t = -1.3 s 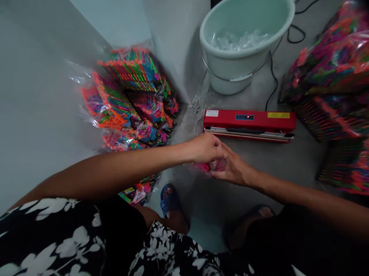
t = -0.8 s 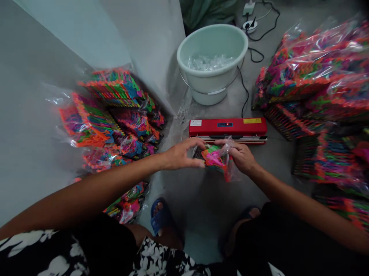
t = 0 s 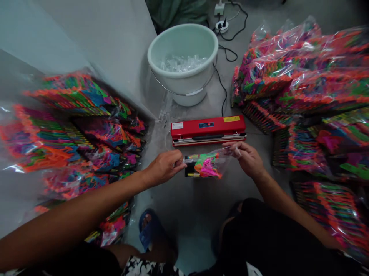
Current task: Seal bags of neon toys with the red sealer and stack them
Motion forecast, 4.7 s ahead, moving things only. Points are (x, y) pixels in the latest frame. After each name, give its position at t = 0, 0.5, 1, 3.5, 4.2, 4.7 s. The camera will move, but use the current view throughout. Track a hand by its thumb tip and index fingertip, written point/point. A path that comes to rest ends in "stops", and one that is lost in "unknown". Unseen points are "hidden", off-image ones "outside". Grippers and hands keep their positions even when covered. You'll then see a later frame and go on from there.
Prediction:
left hand: (186, 166)/(178, 167) (187, 159)/(188, 160) (191, 155)/(188, 156) unknown
right hand: (234, 151)/(229, 151) (217, 171)/(211, 165) (213, 187)/(219, 150) (221, 136)/(223, 139) (215, 138)/(215, 139) (216, 138)/(215, 138)

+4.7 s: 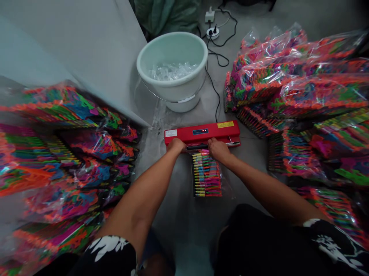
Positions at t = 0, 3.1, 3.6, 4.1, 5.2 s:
clear bag of neon toys: (207, 174) outside outside outside outside
clear bag of neon toys: hidden (326, 266) (326, 266) (326, 266) (322, 257)
left hand: (185, 147)/(179, 143) (219, 169)/(223, 164) (207, 179)/(210, 176) (205, 179)/(208, 178) (221, 191)/(226, 188)
right hand: (210, 146)/(210, 146) outside outside outside (317, 269)/(312, 267)

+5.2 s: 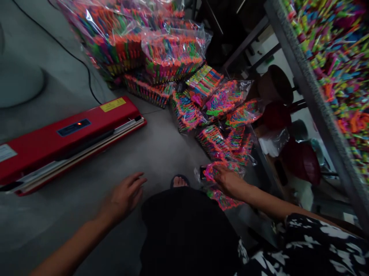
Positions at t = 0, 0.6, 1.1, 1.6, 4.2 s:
clear bag of neon toys: (218, 172) (177, 164) (149, 165) (128, 169) (122, 181)
left hand: (142, 188)/(148, 180) (152, 193)/(153, 170) (119, 190)/(120, 190) (94, 197)/(90, 206) (61, 176)/(60, 178)
right hand: (217, 183)/(216, 183) (201, 178)/(204, 179) (192, 155)/(194, 154) (124, 154)/(108, 128) (89, 145)/(99, 145)

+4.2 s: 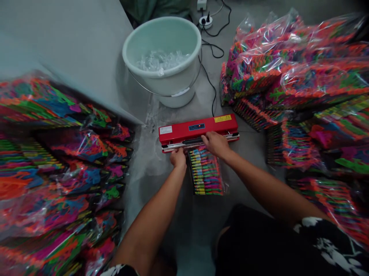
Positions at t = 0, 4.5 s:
clear bag of neon toys: (206, 172) outside
left hand: (182, 148)/(181, 149) outside
right hand: (205, 137)/(207, 140) outside

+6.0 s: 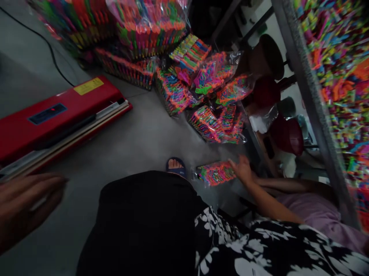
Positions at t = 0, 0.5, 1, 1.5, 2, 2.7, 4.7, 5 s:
clear bag of neon toys: (216, 174) (216, 172) (188, 146) (142, 142) (128, 141) (131, 130) (115, 163) (114, 165)
right hand: (228, 160)/(229, 154) (212, 167)/(210, 169) (203, 142)/(199, 143) (172, 122)/(165, 124) (163, 137)/(165, 137) (150, 105)/(165, 111) (107, 122)/(108, 123) (67, 132)/(79, 132)

